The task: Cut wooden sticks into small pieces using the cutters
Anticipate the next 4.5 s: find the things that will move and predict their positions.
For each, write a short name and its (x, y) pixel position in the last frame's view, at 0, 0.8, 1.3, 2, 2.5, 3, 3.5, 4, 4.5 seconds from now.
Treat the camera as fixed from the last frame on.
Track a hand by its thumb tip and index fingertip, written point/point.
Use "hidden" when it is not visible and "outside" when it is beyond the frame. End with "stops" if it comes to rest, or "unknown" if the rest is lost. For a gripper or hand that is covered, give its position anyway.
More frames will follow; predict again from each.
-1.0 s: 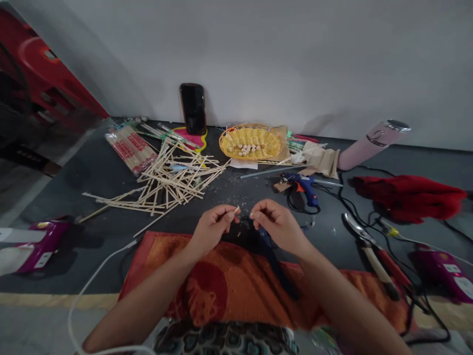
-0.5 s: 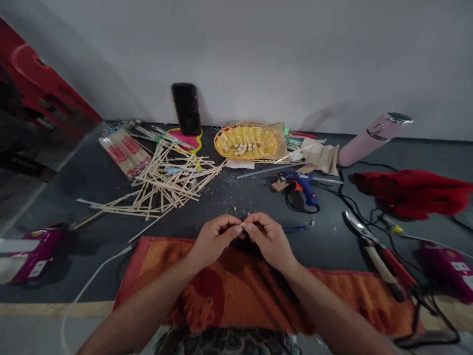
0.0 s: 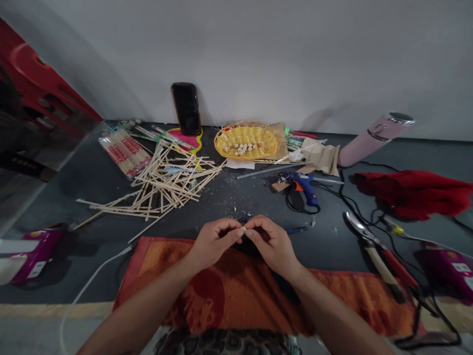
blue pipe cutter: (276, 235) (276, 235) (276, 235) (276, 235) (276, 235) (270, 243) (298, 229) (266, 232) (249, 237)
short wooden stick: (242, 229) (242, 228) (241, 228) (236, 221) (234, 219) (232, 215) (229, 212) (233, 219) (233, 221)
left hand: (243, 231)/(244, 235) (242, 231)/(241, 232) (240, 231)/(240, 233) (235, 225)/(234, 226) (233, 221)/(232, 223) (233, 217)/(231, 220) (230, 214)/(228, 218) (235, 221)/(233, 224) (234, 227)/(232, 224)
right hand: (248, 230)/(246, 231) (249, 228)/(246, 233) (248, 228)/(246, 232) (259, 216)/(256, 218) (265, 222)/(261, 220) (273, 261)/(277, 255) (290, 254)/(304, 246) (267, 252)/(279, 249) (256, 254)/(258, 228)

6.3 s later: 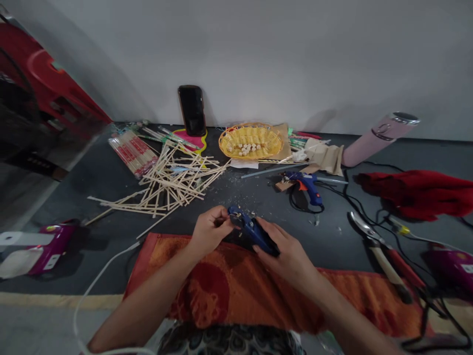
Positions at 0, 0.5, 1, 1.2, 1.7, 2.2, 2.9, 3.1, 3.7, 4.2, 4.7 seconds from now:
short wooden stick: (231, 217) (231, 216) (237, 218) (235, 218) (237, 220) (236, 222) (237, 221) (237, 225) (237, 220) (238, 224) (239, 220)
left hand: (235, 221)/(227, 226) (234, 219)/(227, 226) (239, 219)/(233, 225) (238, 220)/(236, 228) (241, 222)/(237, 229) (239, 224)/(236, 233) (243, 224)/(236, 230) (242, 227)/(235, 233) (244, 224)/(237, 230) (245, 227)/(238, 235) (243, 223)/(236, 232)
right hand: (260, 245)/(255, 219) (254, 241)/(255, 217) (258, 241)/(260, 222) (257, 240)/(259, 220) (259, 243)/(260, 225) (258, 243)/(258, 224) (259, 242)/(260, 223) (264, 244)/(260, 225) (262, 240)/(261, 223) (268, 245)/(261, 229) (264, 242)/(262, 223)

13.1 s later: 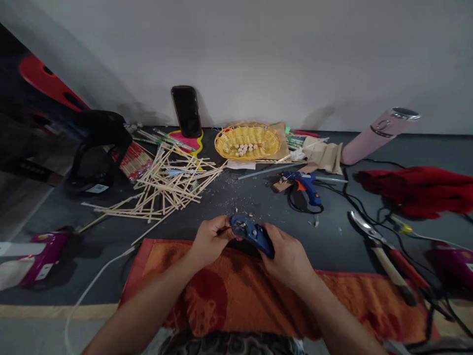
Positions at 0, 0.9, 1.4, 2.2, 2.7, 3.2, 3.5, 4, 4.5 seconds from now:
left hand: (240, 230)/(238, 237) (240, 235)/(238, 245) (240, 232)/(235, 238) (241, 233)/(238, 237) (239, 233)/(235, 242) (240, 237)/(236, 244) (238, 229)/(237, 237) (239, 232)/(235, 247) (240, 233)/(240, 239)

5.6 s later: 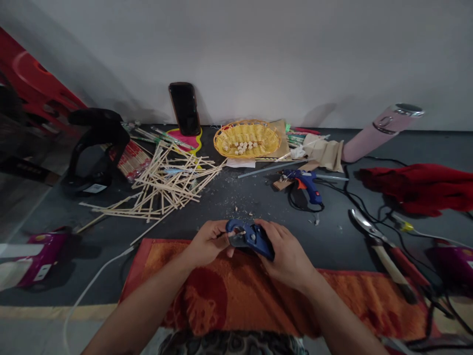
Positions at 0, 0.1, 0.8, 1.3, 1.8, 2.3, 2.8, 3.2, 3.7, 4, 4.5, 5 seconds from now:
blue pipe cutter: (252, 238) (252, 238) (253, 235) (254, 233) (254, 234) (254, 237) (256, 233) (254, 236) (254, 235) (262, 231) (285, 224) (286, 225)
short wooden stick: (231, 234) (231, 235) (233, 229) (233, 227) (234, 227) (233, 231) (236, 225) (234, 230) (234, 233) (231, 229) (241, 225) (241, 225)
left hand: (238, 233)/(234, 248) (237, 232)/(233, 247) (237, 230)/(234, 241) (237, 229)/(235, 236) (237, 229)/(237, 237) (237, 235)/(238, 242) (240, 228)/(236, 231) (238, 233)/(235, 239) (237, 233)/(234, 239) (229, 228)/(229, 239) (239, 226)/(239, 233) (238, 227)/(239, 232)
right hand: (263, 251)/(255, 223) (264, 251)/(256, 223) (263, 248)/(257, 224) (263, 246)/(258, 225) (266, 247)/(260, 232) (268, 248)/(258, 229) (266, 246)/(263, 234) (269, 248)/(260, 227) (266, 248)/(258, 226) (270, 243)/(266, 218) (283, 234)/(295, 211) (276, 225)/(267, 218)

